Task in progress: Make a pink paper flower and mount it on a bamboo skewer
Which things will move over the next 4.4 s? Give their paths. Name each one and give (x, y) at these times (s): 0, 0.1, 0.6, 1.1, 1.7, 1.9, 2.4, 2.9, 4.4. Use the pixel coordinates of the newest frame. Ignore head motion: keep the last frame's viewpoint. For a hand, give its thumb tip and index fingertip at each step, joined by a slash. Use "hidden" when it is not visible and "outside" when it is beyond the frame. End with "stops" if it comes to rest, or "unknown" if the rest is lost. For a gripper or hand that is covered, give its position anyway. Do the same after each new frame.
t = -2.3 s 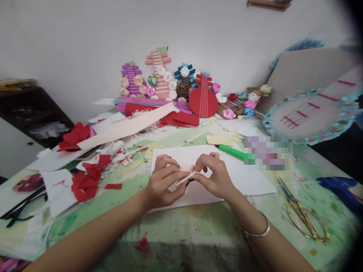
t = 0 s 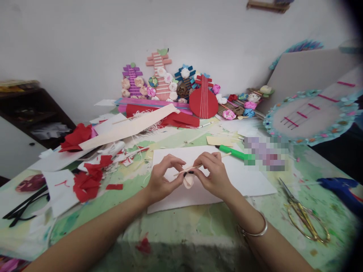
pale pink paper petals: (188, 179) (188, 178) (186, 174) (187, 173) (188, 167) (188, 170) (185, 170) (184, 179) (183, 173)
left hand: (184, 173)/(185, 165) (184, 170)/(184, 162) (183, 166)/(181, 157) (185, 167)/(183, 158) (183, 168)/(184, 165) (184, 170)/(187, 169) (185, 168)/(183, 158) (186, 174)/(189, 162) (186, 172)/(189, 168)
right hand: (193, 167)/(196, 169) (193, 166)/(196, 169) (196, 165)/(192, 165) (198, 164)/(193, 165) (200, 163)/(196, 165) (198, 165)/(194, 167) (199, 163)/(195, 163) (190, 173)/(189, 166) (195, 170)/(196, 170)

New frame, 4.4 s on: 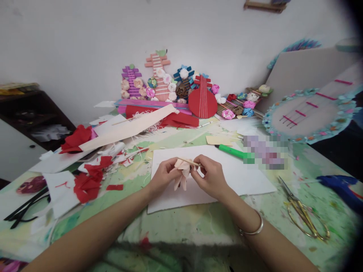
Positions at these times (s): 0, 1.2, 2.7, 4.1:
pale pink paper petals: (182, 173) (183, 171) (186, 175) (187, 179)
left hand: (185, 171)/(188, 168) (188, 168)/(190, 168) (191, 179)/(187, 175) (191, 185)/(195, 175)
right hand: (195, 169)/(195, 169) (188, 171)/(192, 158) (190, 172)/(193, 171) (190, 175)/(192, 174)

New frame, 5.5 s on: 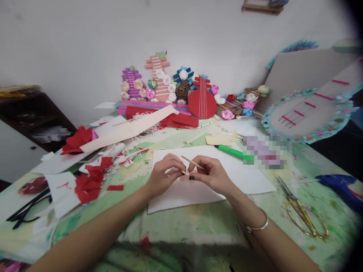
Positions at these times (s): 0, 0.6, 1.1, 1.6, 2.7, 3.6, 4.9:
pale pink paper petals: (188, 176) (188, 177) (187, 179) (188, 178) (186, 184) (184, 183) (185, 176)
right hand: (189, 175)/(191, 173) (189, 175)/(191, 173) (190, 172)/(194, 171) (192, 171)/(193, 170) (195, 167)/(189, 168) (196, 168)/(183, 166) (189, 171)/(193, 171)

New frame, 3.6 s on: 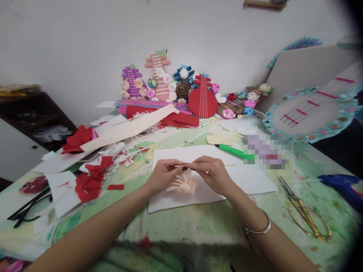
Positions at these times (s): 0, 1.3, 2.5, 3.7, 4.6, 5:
pale pink paper petals: (184, 183) (186, 176) (184, 182) (184, 174) stops
left hand: (188, 167)/(189, 168) (185, 173)/(189, 170) (186, 173)/(187, 172) (184, 175)/(188, 173) stops
right hand: (196, 167)/(184, 166) (189, 171)/(194, 170) (189, 169)/(196, 168) (190, 171)/(194, 171) (189, 173)/(194, 174) (188, 172)/(194, 174)

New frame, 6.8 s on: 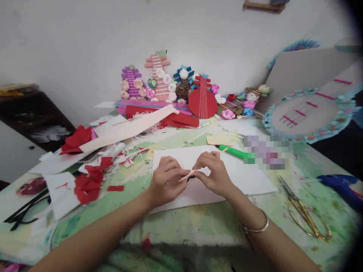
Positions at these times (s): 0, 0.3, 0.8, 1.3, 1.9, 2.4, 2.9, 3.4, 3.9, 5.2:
bamboo skewer: (203, 165) (206, 158) (214, 156) (230, 171) (232, 177) (224, 168) (213, 166) (214, 167) (217, 160) (211, 162)
left hand: (187, 177)/(191, 174) (183, 166)/(184, 165) (184, 165)/(186, 164) (189, 171)/(192, 170) (188, 170)/(193, 168) (187, 168)/(190, 170) (186, 170)/(189, 170) (186, 170)/(188, 169) (185, 167)/(185, 165) (185, 169)/(181, 165)
right hand: (191, 171)/(196, 172) (205, 161)/(201, 157) (196, 162)/(192, 162) (193, 171)/(193, 171) (195, 172)/(195, 172) (193, 168)/(192, 167) (193, 168)/(193, 167) (194, 171)/(193, 169) (194, 166)/(194, 162) (228, 141)/(222, 144)

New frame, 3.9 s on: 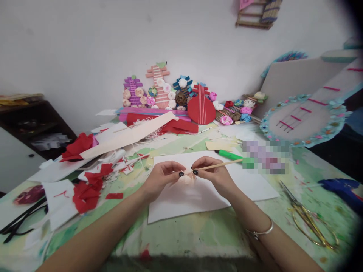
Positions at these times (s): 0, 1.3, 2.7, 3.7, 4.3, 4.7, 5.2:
bamboo skewer: (217, 165) (211, 168) (209, 174) (208, 171) (207, 169) stops
right hand: (194, 172)/(194, 168) (226, 146)/(221, 149) (195, 173)/(199, 178) (198, 171)/(197, 176) (199, 169)/(197, 173) stops

